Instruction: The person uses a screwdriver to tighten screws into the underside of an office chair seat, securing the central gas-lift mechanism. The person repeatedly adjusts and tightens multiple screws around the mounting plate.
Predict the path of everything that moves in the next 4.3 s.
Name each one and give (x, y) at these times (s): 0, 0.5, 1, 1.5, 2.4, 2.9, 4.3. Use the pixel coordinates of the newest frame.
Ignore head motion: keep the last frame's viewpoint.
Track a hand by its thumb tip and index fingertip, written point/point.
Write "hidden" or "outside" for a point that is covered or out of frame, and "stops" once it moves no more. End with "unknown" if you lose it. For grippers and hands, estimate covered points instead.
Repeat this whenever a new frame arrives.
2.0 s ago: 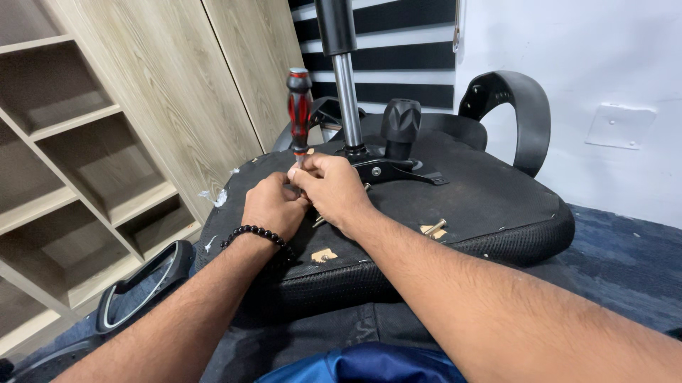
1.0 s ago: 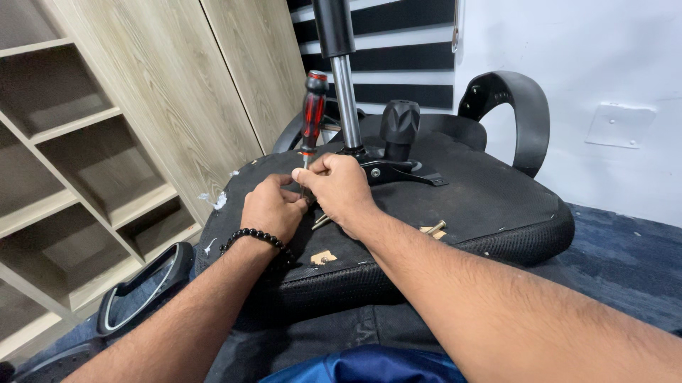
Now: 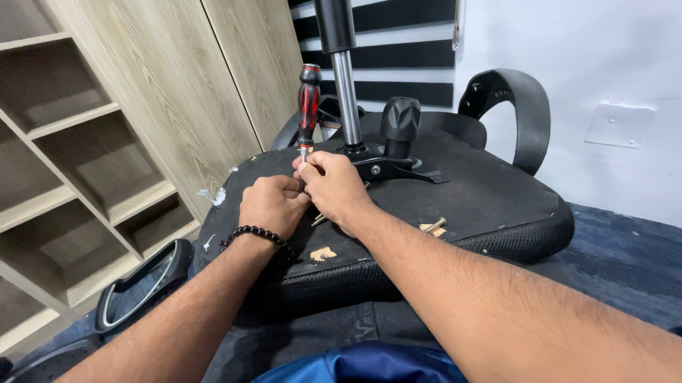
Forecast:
red and black screwdriver: (308, 115) (311, 117) (309, 117) (290, 117) (310, 116) (284, 116) (278, 118)
right hand: (301, 166)/(294, 167) (298, 168)/(303, 176) (298, 160)/(296, 163) (292, 167)/(289, 173) (295, 168)/(306, 175) (294, 167)/(288, 160) (290, 173)/(292, 174)

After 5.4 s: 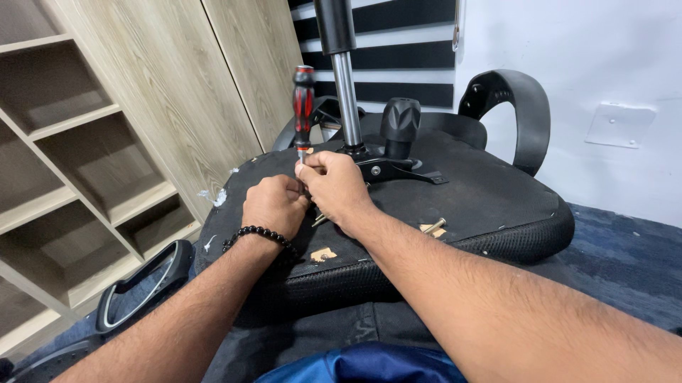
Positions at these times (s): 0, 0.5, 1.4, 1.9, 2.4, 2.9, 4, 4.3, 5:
red and black screwdriver: (303, 116) (312, 117) (315, 118) (310, 118) (324, 107) (367, 102) (420, 120) (406, 111) (476, 97)
left hand: (305, 198)/(298, 193) (307, 196)/(300, 191) (303, 196)/(299, 191) (306, 199)/(301, 194) (305, 202)/(300, 188) (339, 208)/(333, 204) (327, 200)/(328, 197) (330, 206)/(328, 203) (325, 194)/(322, 194)
right hand: (298, 167)/(298, 172) (299, 168)/(306, 176) (299, 162)/(297, 174) (297, 168)/(305, 174) (310, 155)/(318, 164) (349, 143)/(354, 153) (389, 151)/(392, 166) (390, 150)/(389, 161) (452, 120)/(444, 148)

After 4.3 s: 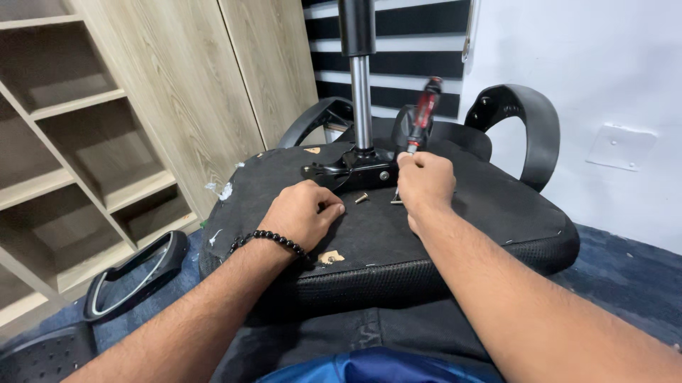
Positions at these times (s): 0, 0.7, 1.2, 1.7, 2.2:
red and black screwdriver: (422, 119) (494, 112) (488, 108) (491, 131) (452, 130)
left hand: (340, 209)/(338, 205) (336, 196)/(332, 196) (338, 199)/(334, 199) (340, 199)/(335, 195) (339, 200)/(337, 190)
right hand: (403, 157)/(401, 168) (467, 132)/(457, 159) (460, 121)/(450, 143) (464, 156)/(450, 178) (434, 148)/(426, 166)

